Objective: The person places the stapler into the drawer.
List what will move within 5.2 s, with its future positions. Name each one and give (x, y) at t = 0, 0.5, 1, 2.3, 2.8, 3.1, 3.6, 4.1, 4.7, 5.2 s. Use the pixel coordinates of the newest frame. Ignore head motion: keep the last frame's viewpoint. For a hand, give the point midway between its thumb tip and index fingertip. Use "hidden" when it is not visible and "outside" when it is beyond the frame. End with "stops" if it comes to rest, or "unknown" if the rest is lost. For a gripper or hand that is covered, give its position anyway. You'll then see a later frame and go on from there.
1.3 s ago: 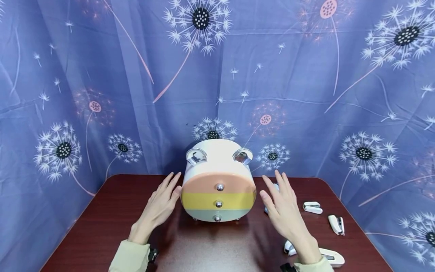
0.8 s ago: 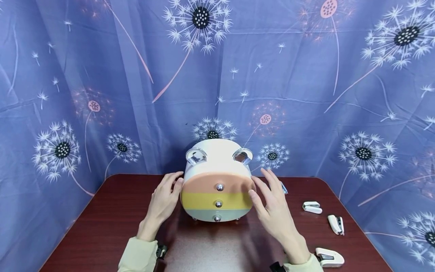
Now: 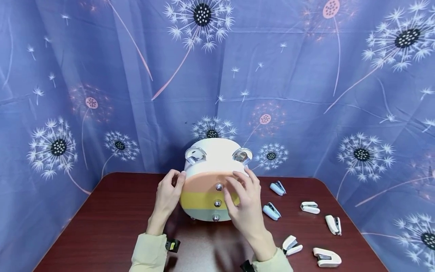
peach drawer with silver knob: (217, 183) (217, 182) (217, 183) (219, 191) (218, 197) (218, 201) (219, 207) stops
right hand: (228, 185) (219, 186) (218, 186) (218, 200) (218, 209) (218, 214) (221, 224) (219, 232) (245, 231) (279, 223)

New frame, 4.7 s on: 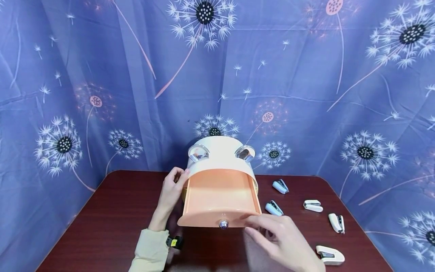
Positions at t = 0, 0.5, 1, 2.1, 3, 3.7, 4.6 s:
larger cream-white stapler: (330, 255) (330, 255) (330, 255) (330, 256) (323, 231) (294, 194) (221, 183)
right hand: (247, 227) (282, 220) (306, 232) (331, 261) (321, 237) (291, 197) (225, 187)

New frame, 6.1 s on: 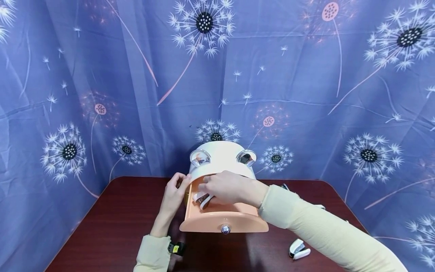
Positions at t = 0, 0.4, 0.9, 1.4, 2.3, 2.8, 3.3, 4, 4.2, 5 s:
small white stapler: (299, 249) (299, 249) (299, 249) (299, 249) (299, 249) (298, 249) (297, 246) (292, 235) (289, 235) (285, 242)
right hand: (207, 199) (212, 196) (239, 187) (289, 204) (297, 242) (297, 252) (296, 250) (290, 239) (286, 240) (283, 246)

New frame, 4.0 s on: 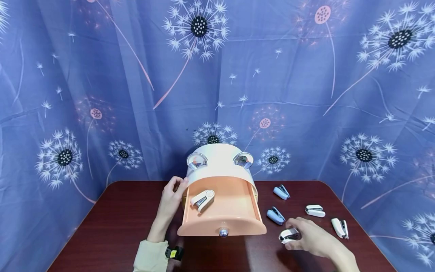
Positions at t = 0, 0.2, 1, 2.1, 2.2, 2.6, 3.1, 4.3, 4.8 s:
small white stapler: (290, 236) (286, 236) (282, 243) (239, 192) (235, 193) (226, 199) (222, 201) stops
right hand: (287, 240) (284, 241) (280, 247) (236, 196) (232, 197) (225, 203) (220, 203) (259, 190) (277, 195)

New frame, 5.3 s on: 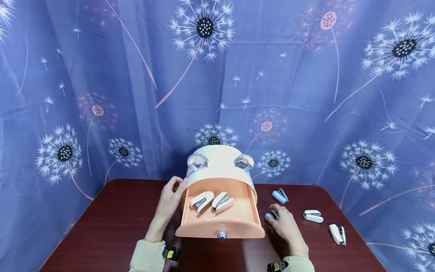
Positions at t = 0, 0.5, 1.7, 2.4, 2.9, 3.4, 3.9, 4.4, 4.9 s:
small light blue stapler: (271, 217) (270, 219) (278, 204) (279, 198) (267, 197) (253, 200) (246, 204) (239, 208) (239, 209)
right hand: (271, 214) (269, 220) (277, 203) (277, 196) (265, 195) (251, 200) (244, 205) (235, 209) (234, 209)

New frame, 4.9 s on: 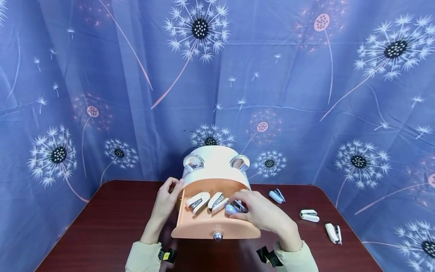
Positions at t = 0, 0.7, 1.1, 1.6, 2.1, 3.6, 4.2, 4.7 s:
peach drawer with silver knob: (216, 218) (216, 218) (216, 218) (216, 218) (216, 218) (214, 194) (215, 190) (214, 190)
right hand: (230, 210) (239, 200) (241, 211) (231, 231) (219, 242) (217, 204) (216, 194) (219, 198)

